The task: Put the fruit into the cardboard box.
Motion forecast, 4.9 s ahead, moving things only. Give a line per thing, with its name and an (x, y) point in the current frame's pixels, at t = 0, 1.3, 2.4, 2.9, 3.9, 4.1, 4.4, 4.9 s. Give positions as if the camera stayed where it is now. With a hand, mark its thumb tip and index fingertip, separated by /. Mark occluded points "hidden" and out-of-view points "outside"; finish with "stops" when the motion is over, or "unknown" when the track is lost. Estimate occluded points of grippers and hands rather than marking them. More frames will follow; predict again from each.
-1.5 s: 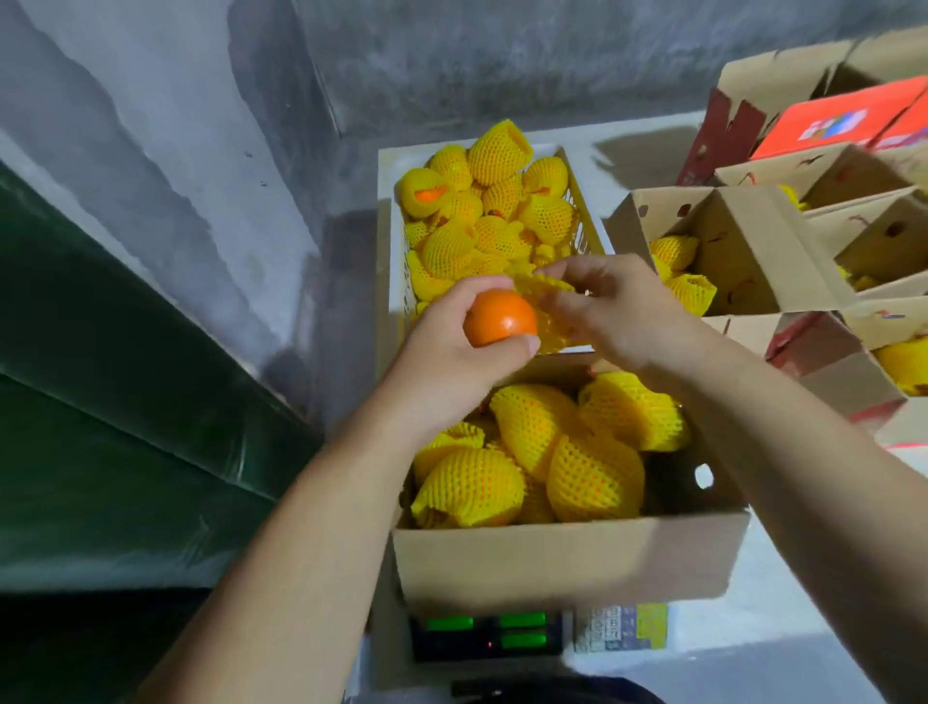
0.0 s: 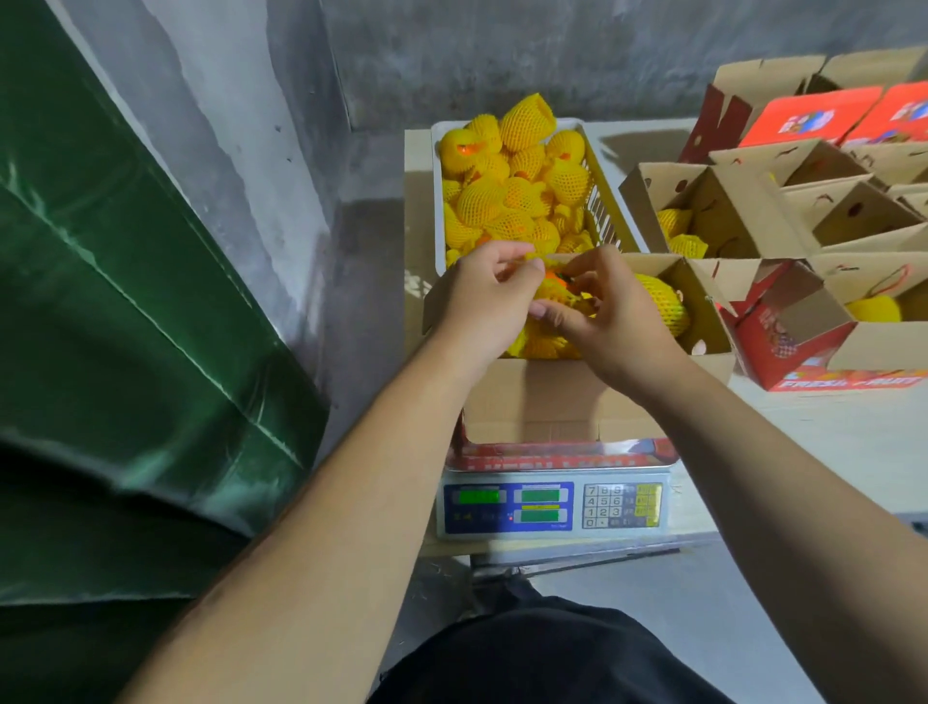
orange in yellow foam net: (554, 295) (558, 326) stops
orange in yellow foam net: hidden hidden hidden (520, 199) (534, 164) (554, 187) (629, 235) (672, 318)
orange in yellow foam net: hidden hidden hidden (567, 218) (576, 199) (602, 207) (711, 223) (726, 298)
left hand: (533, 259)/(530, 242) (505, 399)/(516, 387) (525, 255)/(539, 243) (531, 205)/(507, 166) (563, 166)/(508, 153) (560, 150)/(520, 172) (656, 228)/(620, 195) (677, 337)/(653, 302)
right hand: (531, 308)/(566, 277) (577, 426)/(559, 361) (621, 230)/(611, 203) (580, 204)/(584, 164) (583, 178)/(585, 178) (624, 155)/(618, 172) (730, 186)/(686, 207) (717, 330)/(769, 293)

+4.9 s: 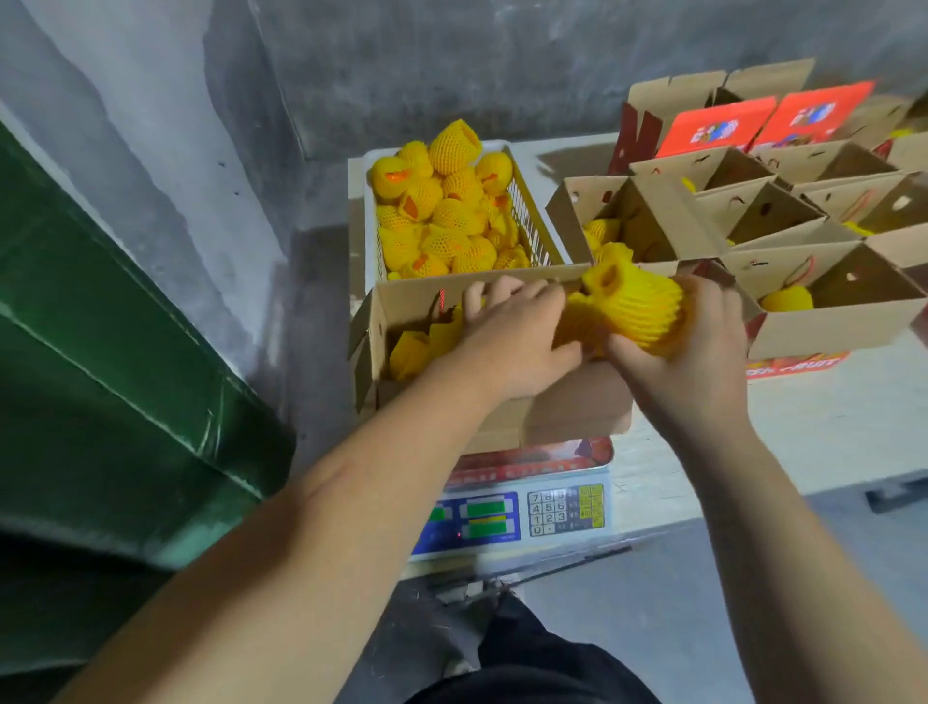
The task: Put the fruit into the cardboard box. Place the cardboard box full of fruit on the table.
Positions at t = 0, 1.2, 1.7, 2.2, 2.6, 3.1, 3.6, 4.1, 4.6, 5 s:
cardboard fruit box: (493, 370) (493, 370) (493, 370) (493, 370) (496, 381) (499, 374) (499, 369) (546, 341) (924, 397) outside
orange in yellow foam net: (638, 300) (449, 350) (488, 287) (471, 251) (471, 251) (471, 251) (471, 251) hidden hidden hidden
left hand: (577, 343)/(557, 312) (455, 445)/(412, 356) (485, 300)/(454, 265) (425, 262)/(393, 227) (410, 356)/(392, 329) (394, 349)/(389, 337) (389, 348)/(390, 343) (431, 294)/(456, 286) (802, 330)/(801, 313) outside
right hand: (608, 334)/(655, 295) (454, 345)/(413, 351) (460, 316)/(476, 233) (524, 178)/(555, 129) (598, 306)/(589, 302) (551, 348)/(572, 299) (598, 304)/(601, 315) (713, 315)/(694, 341) outside outside

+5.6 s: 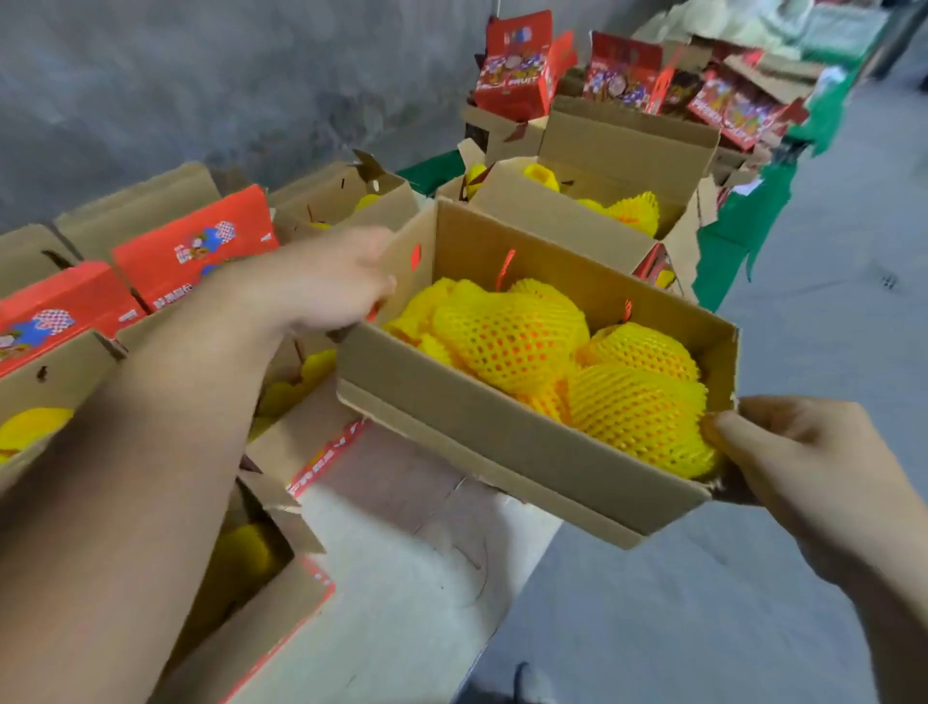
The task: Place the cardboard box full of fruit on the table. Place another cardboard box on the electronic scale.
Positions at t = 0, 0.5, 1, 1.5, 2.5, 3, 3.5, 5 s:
cardboard fruit box: (539, 370) (540, 313) (552, 298) (578, 285) (389, 365) (389, 365) hidden hidden
cardboard fruit box: (239, 595) (239, 595) (239, 595) (239, 595) (191, 608) (235, 695) outside outside
left hand: (386, 281)/(398, 284) (446, 230)/(416, 202) (540, 298)/(481, 252) (520, 361)/(508, 346) outside outside outside unknown
right hand: (696, 427)/(686, 444) (640, 302)/(662, 363) (621, 283)/(604, 304) (565, 337)/(551, 332) (244, 554)/(218, 500) (309, 607)/(291, 599) outside unknown

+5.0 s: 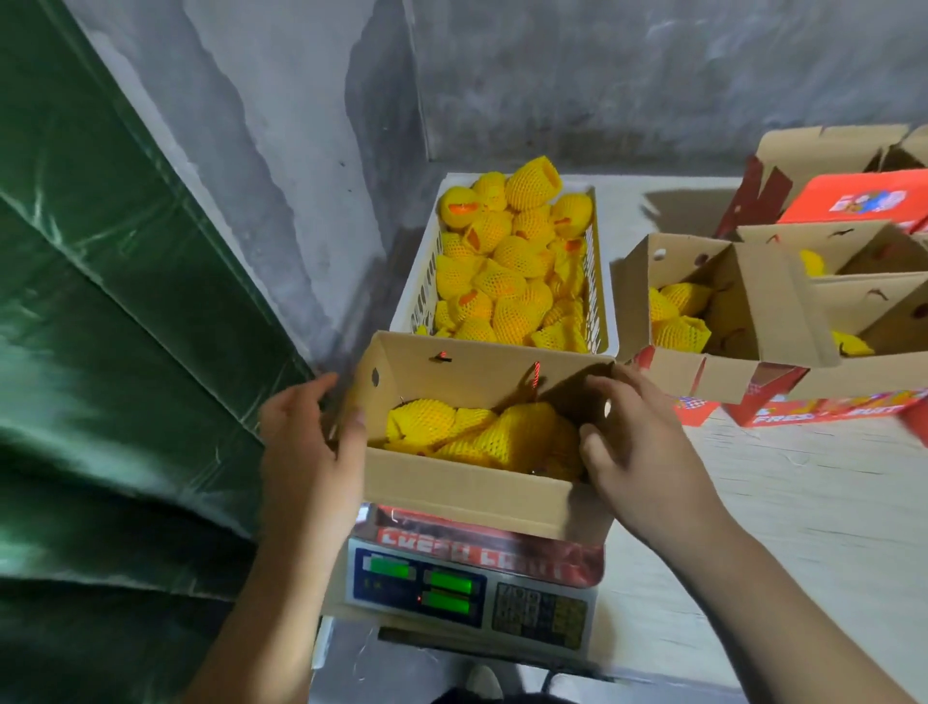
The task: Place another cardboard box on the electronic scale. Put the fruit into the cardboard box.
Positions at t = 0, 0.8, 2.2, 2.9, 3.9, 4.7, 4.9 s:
cardboard fruit box: (486, 438) (505, 429) stops
orange in yellow foam net: hidden hidden hidden (484, 289) (467, 271) hidden hidden
orange in yellow foam net: hidden hidden hidden (525, 270) (548, 258) (482, 384) (431, 414)
left hand: (358, 410)/(335, 381) (421, 372)/(441, 359) (481, 263)/(487, 204) (479, 283)/(494, 233) (503, 208)/(479, 226) (402, 486)/(420, 389) (350, 515)/(370, 420)
right hand: (584, 430)/(583, 378) (496, 390)/(490, 355) (507, 210)/(527, 179) (503, 257)/(510, 243) (538, 200)/(541, 206) (400, 401)/(437, 361) (326, 453)/(373, 414)

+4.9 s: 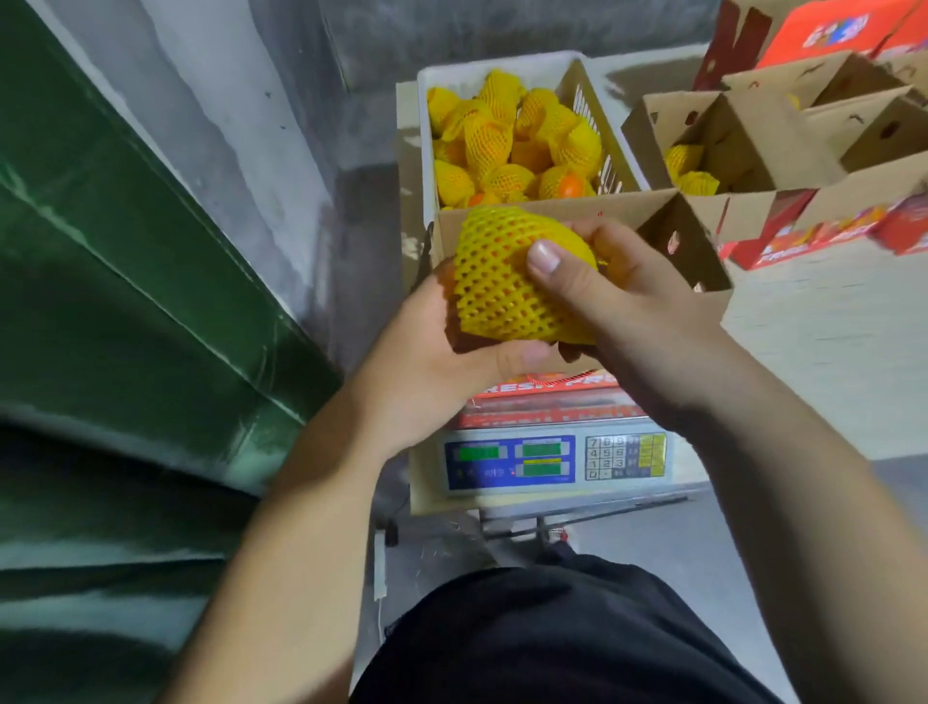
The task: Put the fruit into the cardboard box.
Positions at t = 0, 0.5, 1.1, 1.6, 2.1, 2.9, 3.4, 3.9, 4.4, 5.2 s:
orange in yellow foam net: (522, 276) (498, 284) (626, 198) (639, 288) stops
orange in yellow foam net: hidden hidden (563, 186) (563, 186) (563, 186) (563, 186) (563, 186) hidden hidden (564, 147)
orange in yellow foam net: hidden hidden hidden hidden hidden hidden hidden hidden (569, 163) (576, 133)
left hand: (541, 331)/(502, 265) (447, 320)/(461, 315) (471, 323)/(471, 281) (465, 319)/(481, 294) (483, 321)/(495, 296) (590, 186)/(606, 159) (580, 155)/(574, 151) (570, 203)/(553, 172) (590, 205)/(555, 176) (586, 165)/(552, 145)
right hand: (542, 247)/(536, 233) (488, 384)/(499, 260) (592, 270)/(670, 136) (533, 334)/(527, 280) (519, 337)/(509, 293) (614, 195)/(596, 171) (590, 189)/(583, 141) (589, 179)/(581, 142) (587, 169)/(584, 133) (574, 157)/(588, 106)

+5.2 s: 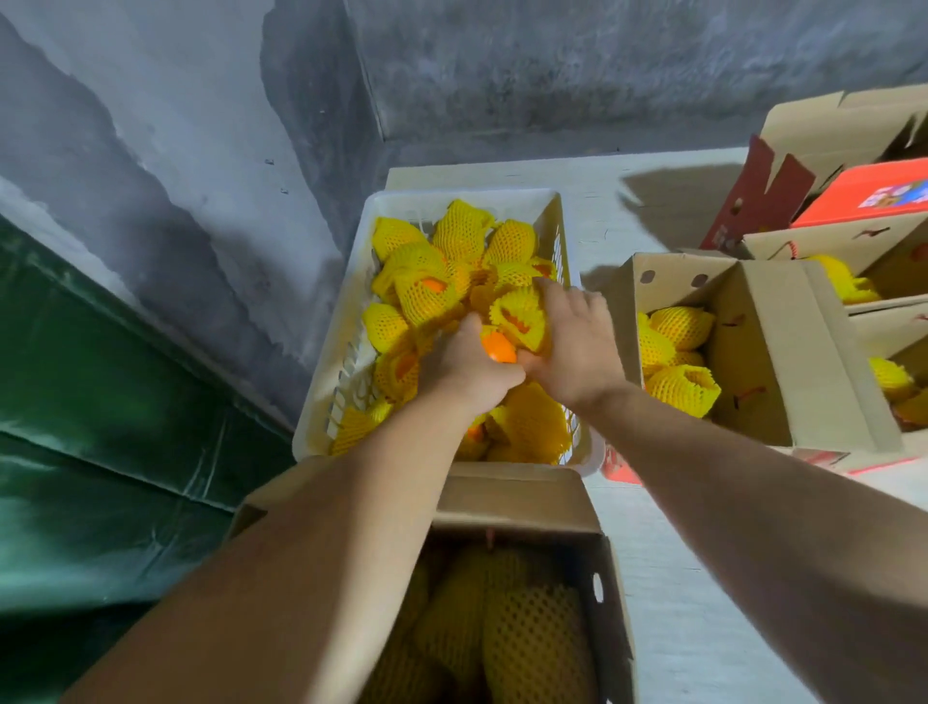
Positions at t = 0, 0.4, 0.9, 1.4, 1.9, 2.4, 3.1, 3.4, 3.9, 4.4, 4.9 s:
orange in yellow foam net: (496, 345) (367, 509) outside outside outside outside outside outside outside outside outside
orange in yellow foam net: (522, 316) (517, 373) (438, 628) outside outside outside outside outside stops
left hand: (523, 372)/(488, 330) (417, 462)/(389, 379) (46, 657)/(171, 535) outside outside outside outside outside outside outside outside
right hand: (512, 354)/(540, 286) (476, 470)/(498, 316) outside/(358, 589) outside outside outside outside/(330, 664) outside outside outside outside

